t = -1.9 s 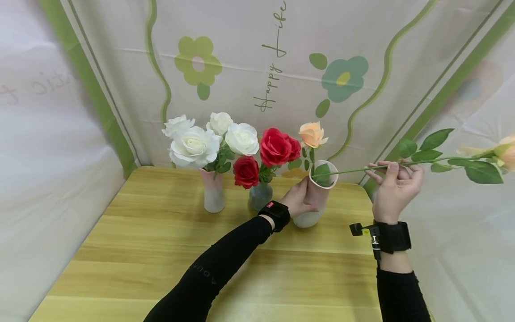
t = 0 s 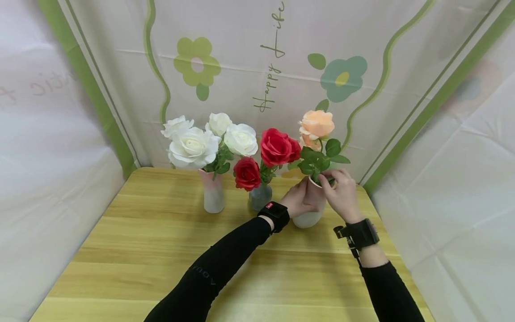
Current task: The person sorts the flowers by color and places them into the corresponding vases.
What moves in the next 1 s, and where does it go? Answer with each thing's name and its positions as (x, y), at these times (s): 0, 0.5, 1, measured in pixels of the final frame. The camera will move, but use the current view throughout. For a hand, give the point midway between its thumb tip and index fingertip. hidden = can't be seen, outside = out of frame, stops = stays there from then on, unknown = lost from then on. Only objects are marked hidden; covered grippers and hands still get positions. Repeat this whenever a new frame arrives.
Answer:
peach rose with long leafy stem: (319, 143) (312, 161) (312, 161)
right hand: (322, 177) (328, 178) (334, 186)

